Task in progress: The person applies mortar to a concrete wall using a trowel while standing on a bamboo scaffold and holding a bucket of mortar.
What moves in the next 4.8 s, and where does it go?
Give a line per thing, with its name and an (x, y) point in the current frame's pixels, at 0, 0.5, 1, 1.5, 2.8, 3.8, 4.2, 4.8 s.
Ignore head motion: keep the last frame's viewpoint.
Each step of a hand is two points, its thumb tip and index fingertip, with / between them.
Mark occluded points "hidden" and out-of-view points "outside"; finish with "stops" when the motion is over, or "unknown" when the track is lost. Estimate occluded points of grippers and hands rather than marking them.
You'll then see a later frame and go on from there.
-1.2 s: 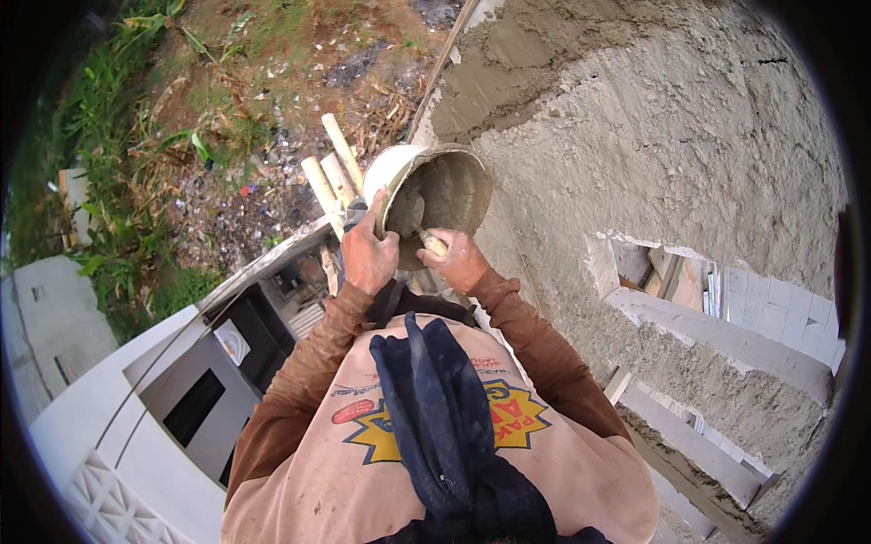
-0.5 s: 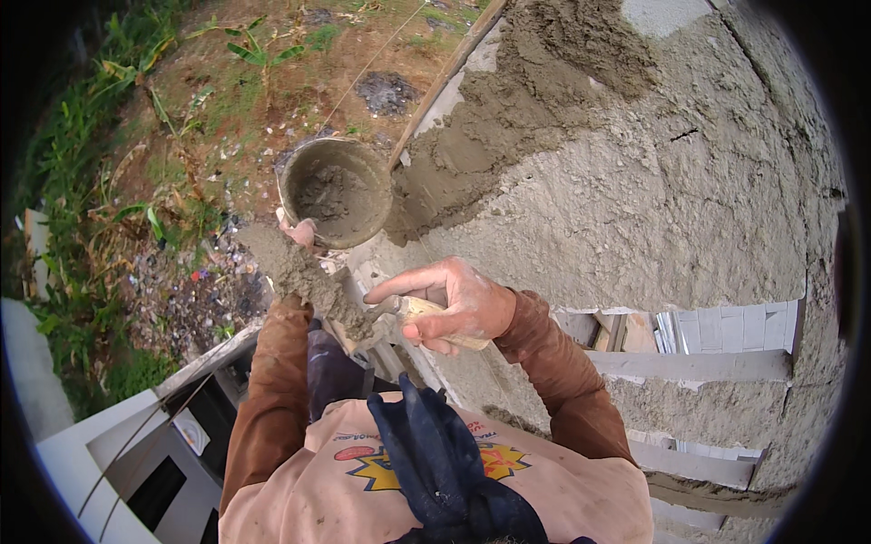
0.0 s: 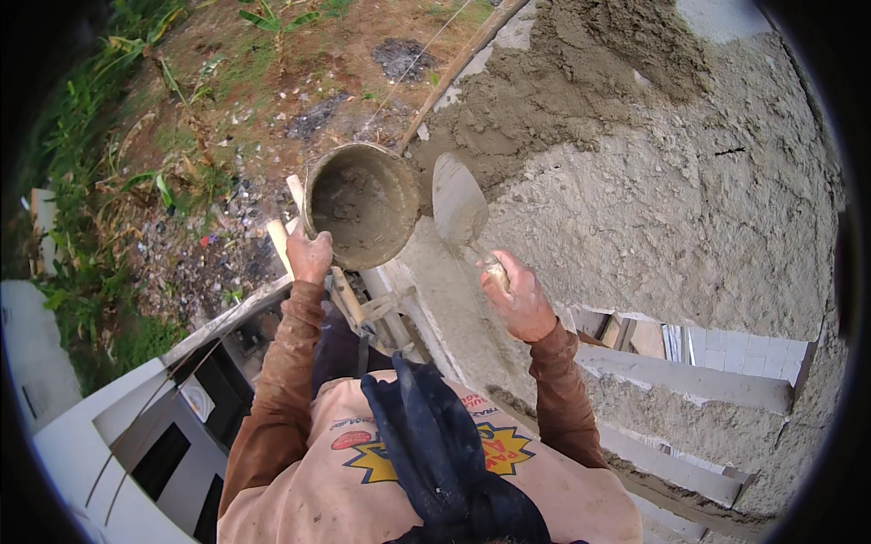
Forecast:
mortar-stained white bucket: (361, 205) (385, 226) (324, 189) (290, 219) (403, 305) (392, 306) (311, 333) (285, 361)
wooden-handled metal trowel: (470, 231) (368, 248) (409, 281) (494, 165) (416, 306) (421, 308) (353, 346) (419, 273)
left hand: (323, 234)/(317, 213) (346, 262)/(332, 225) (297, 222)/(293, 210) (269, 254)/(265, 241) (365, 331)/(362, 288) (356, 337)/(351, 314) (302, 372)/(295, 360) (281, 397)/(272, 386)
right hand: (488, 274)/(491, 257) (378, 277)/(382, 262) (435, 281)/(415, 269) (490, 193)/(480, 189) (415, 326)/(422, 321) (435, 339)/(438, 325) (382, 364)/(381, 355) (413, 286)/(414, 288)

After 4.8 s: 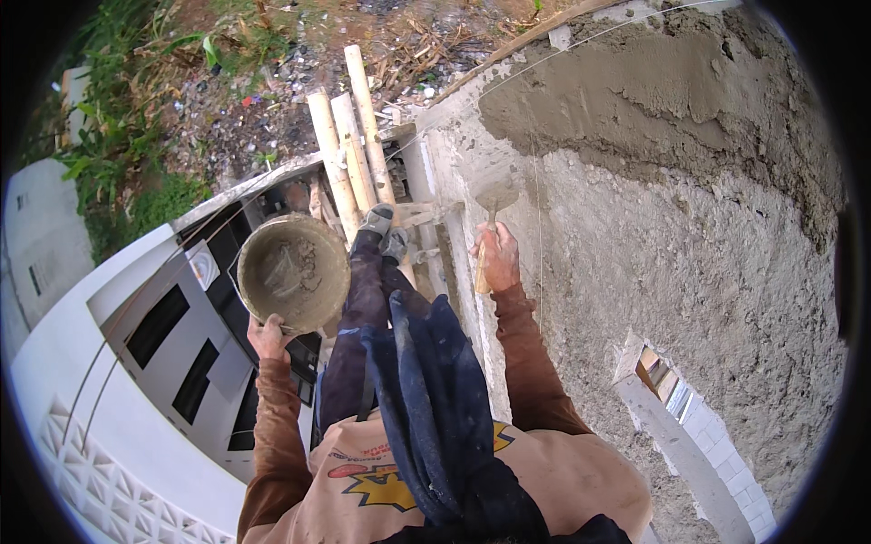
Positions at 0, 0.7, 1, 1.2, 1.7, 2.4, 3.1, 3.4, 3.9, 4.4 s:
mortar-stained white bucket: (293, 273) (338, 246) (394, 249) (428, 256) (471, 307) (336, 236) (463, 296) (477, 310) (437, 262) (302, 238)
wooden-handled metal trowel: (493, 212) (567, 170) (431, 261) (425, 262) (453, 297) (422, 469) (512, 269) (514, 275) (435, 313) (812, 292)
left hand: (278, 317)/(271, 301) (302, 285)/(299, 260) (349, 276)/(343, 249) (378, 282)/(373, 238) (423, 335)/(442, 289) (306, 294)/(296, 271) (399, 319)/(393, 263) (412, 330)/(421, 281) (358, 310)/(356, 275) (274, 289)/(266, 270)
right hand: (480, 227)/(480, 228) (540, 195)/(549, 195) (453, 299)/(459, 277) (436, 293)/(445, 278) (449, 325)/(459, 311) (472, 498)/(431, 434) (498, 319)/(507, 298) (497, 317)/(503, 303) (457, 365)/(468, 323) (771, 317)/(763, 281)

